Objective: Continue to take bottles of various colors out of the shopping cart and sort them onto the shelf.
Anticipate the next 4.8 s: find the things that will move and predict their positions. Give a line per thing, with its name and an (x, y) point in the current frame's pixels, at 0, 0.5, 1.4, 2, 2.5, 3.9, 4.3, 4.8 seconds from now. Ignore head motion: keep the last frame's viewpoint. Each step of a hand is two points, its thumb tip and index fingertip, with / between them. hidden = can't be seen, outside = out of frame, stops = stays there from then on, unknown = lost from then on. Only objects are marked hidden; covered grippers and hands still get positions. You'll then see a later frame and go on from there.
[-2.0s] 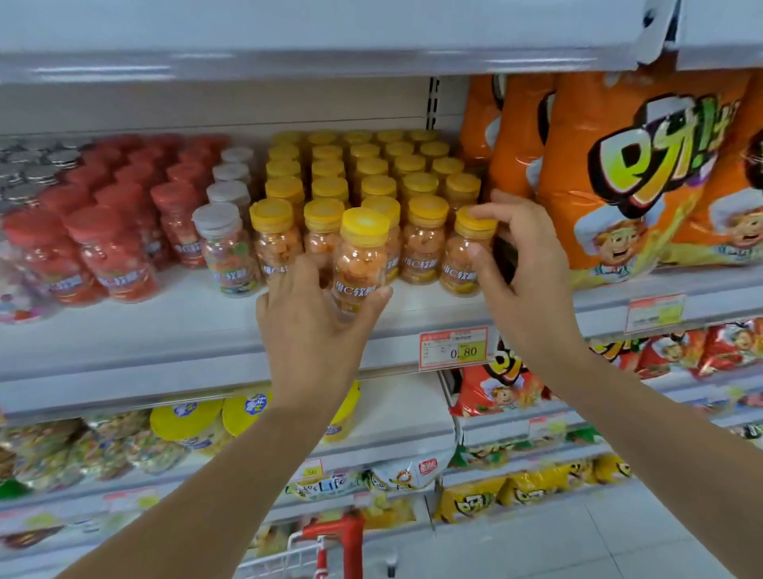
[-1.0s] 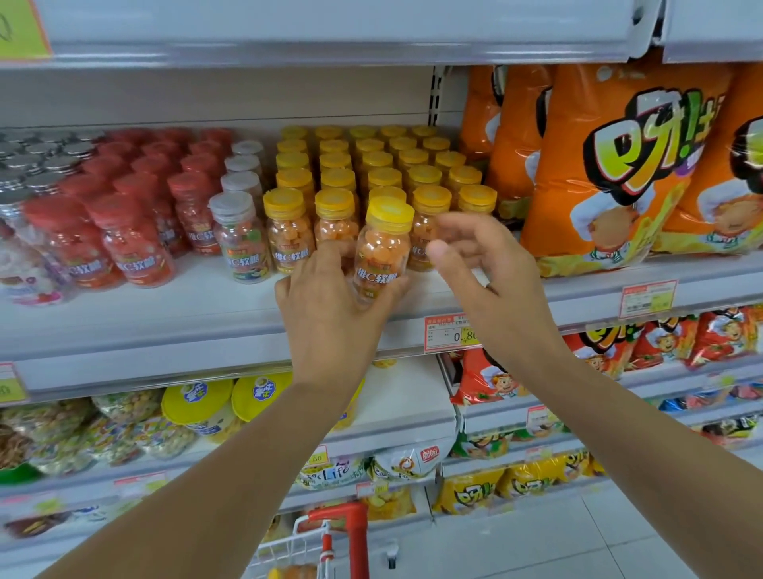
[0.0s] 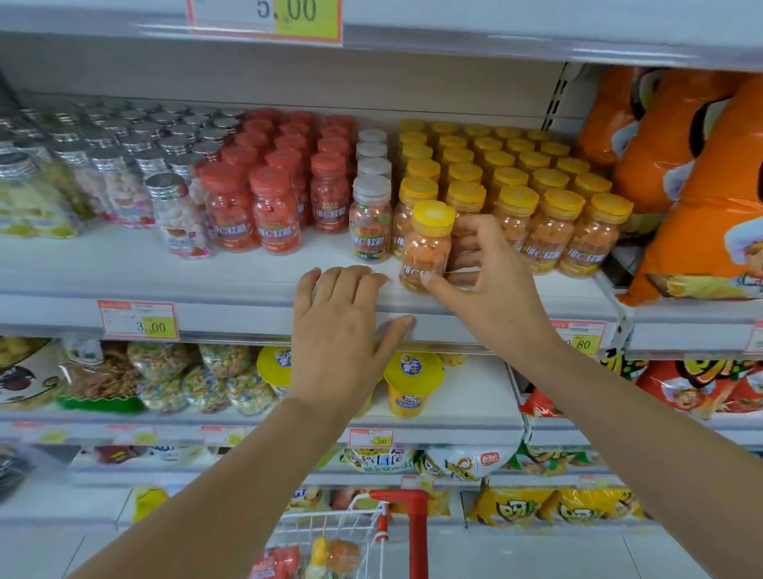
silver-capped bottle of pink and white candy: hidden hidden hidden hidden hidden outside (169, 570) (16, 412)
left hand: (406, 311)/(377, 288) (308, 371)/(300, 336) outside outside outside outside outside outside
right hand: (421, 271)/(444, 227) (368, 361)/(360, 346) outside outside outside outside outside/(161, 557) outside/(26, 382)

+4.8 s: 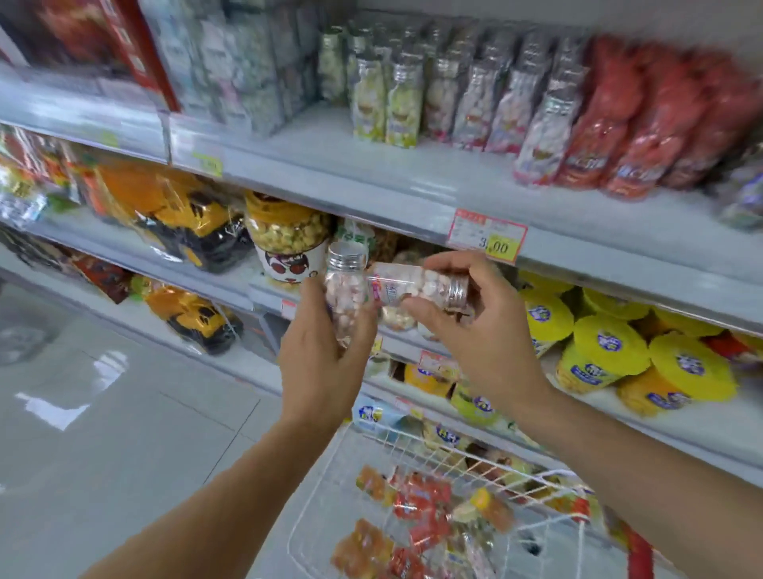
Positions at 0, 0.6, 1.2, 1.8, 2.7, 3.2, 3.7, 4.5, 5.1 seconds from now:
silver-capped bottle of pink and white candy: (346, 290) (436, 99) (451, 99) (434, 97) (437, 115) (440, 124) (444, 127) (403, 131) hidden
silver-capped bottle of pink and white candy: (417, 288) (522, 128) (495, 120) (485, 112) (489, 126) (472, 130) (475, 133) (455, 137) hidden
left hand: (373, 298)/(345, 307) (461, 137)/(425, 142) (468, 138)/(428, 119) (452, 143)/(422, 148) (457, 153)/(430, 148) (447, 150)/(421, 153) (456, 146)/(420, 157) (385, 219)/(393, 208) (352, 457)/(372, 420)
right hand: (405, 297)/(426, 265) (499, 153)/(548, 108) (483, 154)/(513, 84) (496, 156)/(501, 147) (489, 177)/(484, 174) (482, 171)/(481, 165) (489, 159)/(483, 145) (473, 237)/(478, 216) (411, 452)/(418, 436)

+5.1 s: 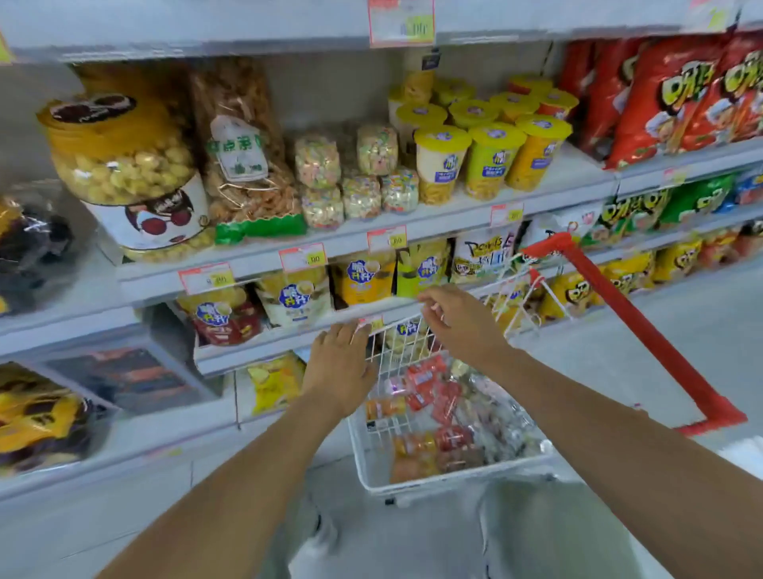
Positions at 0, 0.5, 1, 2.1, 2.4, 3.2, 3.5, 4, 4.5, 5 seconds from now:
silver-capped bottle of multicolored candy: hidden hidden hidden (453, 387) (438, 379) (425, 378) (423, 380) (387, 319) (240, 99) outside
silver-capped bottle of pink and white candy: hidden hidden hidden hidden hidden (472, 395) (470, 399) (429, 319) (347, 81) outside
left hand: (377, 353)/(368, 314) (378, 372)/(366, 328) (373, 381)/(365, 334) (381, 376)/(371, 332) (449, 392)/(434, 362) (433, 386)/(416, 372) (433, 389)/(414, 378) (397, 329)/(379, 324) (272, 113)/(240, 102) outside
right hand: (424, 304)/(417, 294) (426, 372)/(431, 356) (427, 385)/(433, 360) (462, 379)/(465, 370) (445, 364)/(443, 356) (481, 397)/(466, 374) (467, 397)/(469, 381) (428, 303)/(438, 304) (351, 46)/(363, 35) outside

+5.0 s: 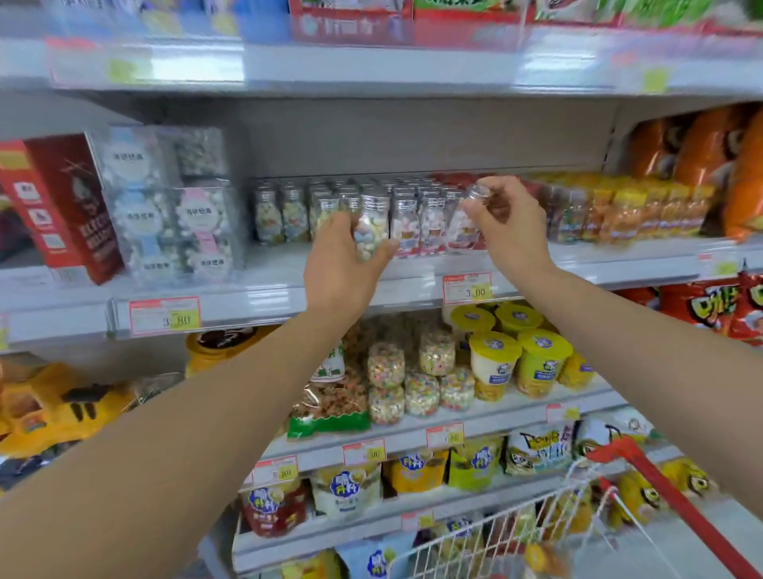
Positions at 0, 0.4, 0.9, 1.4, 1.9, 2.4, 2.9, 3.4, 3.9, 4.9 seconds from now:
silver-capped bottle of multicolored candy: (371, 227) (374, 220) (364, 224) (349, 229) (282, 242) (275, 239) (270, 239) (264, 238) (260, 236) (256, 223)
left hand: (395, 234)/(364, 236) (400, 226)/(366, 223) (395, 236)/(354, 227) (288, 266)/(272, 255) (228, 318)/(210, 275) (228, 317)/(211, 271) (243, 314)/(226, 267) (242, 319)/(228, 270) (239, 319)/(226, 272) (231, 311)/(225, 274)
right hand: (467, 201)/(477, 190) (466, 214)/(483, 195) (365, 206)/(367, 208) (346, 219)/(361, 224) (291, 243)/(310, 238) (270, 255)/(290, 241) (265, 252)/(294, 259) (269, 251)/(289, 244) (277, 249)/(268, 250) (271, 245)/(262, 230)

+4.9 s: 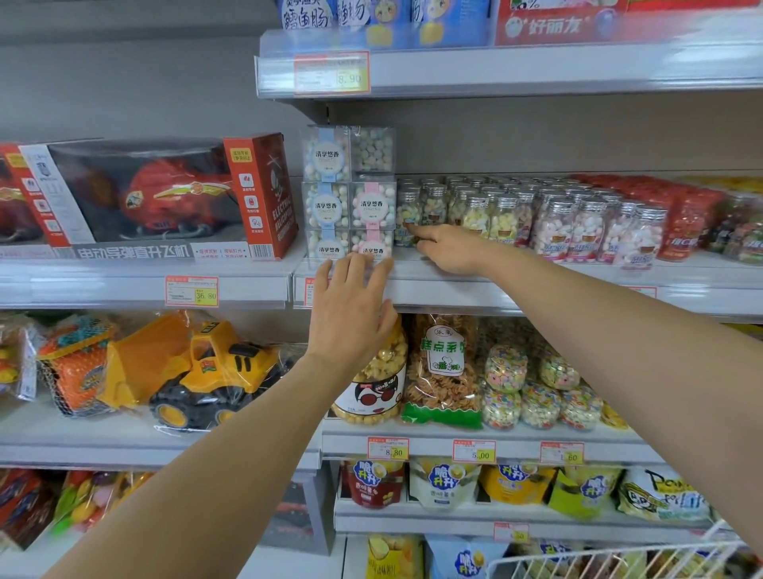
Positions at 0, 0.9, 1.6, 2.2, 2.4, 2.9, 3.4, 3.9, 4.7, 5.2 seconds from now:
silver-capped bottle of multicolored candy: hidden hidden hidden outside outside outside outside outside (508, 527) (460, 465)
silver-capped bottle of pastel candy: hidden hidden hidden hidden hidden hidden outside outside (571, 548) (528, 473)
left hand: (386, 296)/(381, 262) (531, 504)/(526, 486) outside/(564, 541) outside/(567, 547) outside outside outside outside (539, 551)/(537, 562) (498, 480)/(484, 488)
right hand: (417, 239)/(406, 224) (595, 460)/(583, 464) outside outside outside outside outside outside (582, 525)/(572, 527) (518, 442)/(522, 455)

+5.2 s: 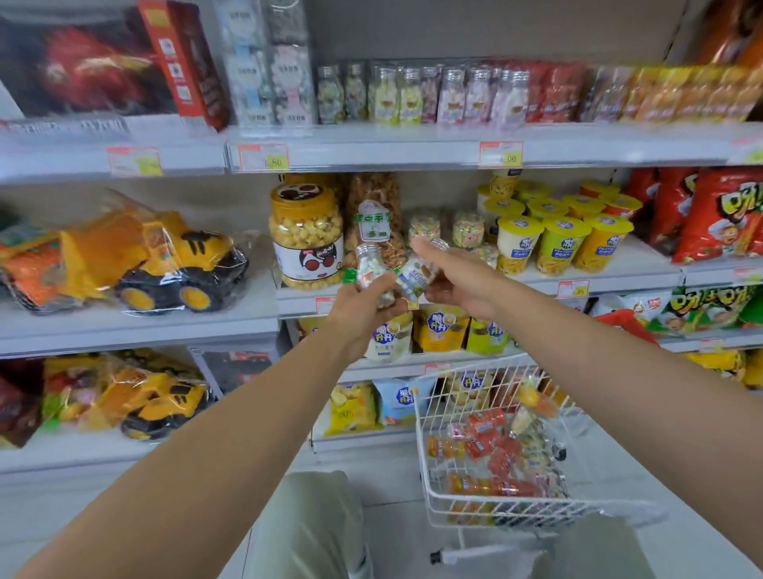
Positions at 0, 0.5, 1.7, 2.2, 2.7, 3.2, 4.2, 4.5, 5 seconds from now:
silver-capped bottle of multicolored candy: (372, 272) (323, 162) (340, 102) (351, 77) (354, 100) (352, 97) (351, 89) (351, 90) (347, 81)
silver-capped bottle of pastel candy: (418, 271) (400, 137) hidden (410, 82) (410, 82) (410, 82) (410, 82) (410, 82) (411, 96)
left hand: (396, 274)/(391, 289) (348, 170)/(320, 174) (361, 110)/(326, 109) (339, 120)/(320, 100) (323, 157)/(315, 126) (321, 154)/(316, 124) (315, 150)/(315, 129) (317, 147)/(316, 125) (323, 145)/(318, 117)
right hand: (407, 244)/(416, 262) (386, 133)/(404, 128) (345, 81)/(356, 65) (357, 72)/(363, 58) (360, 100)/(371, 77) (363, 116)/(351, 116) (359, 103)/(359, 122) (352, 108)/(352, 108) (427, 97)/(437, 80)

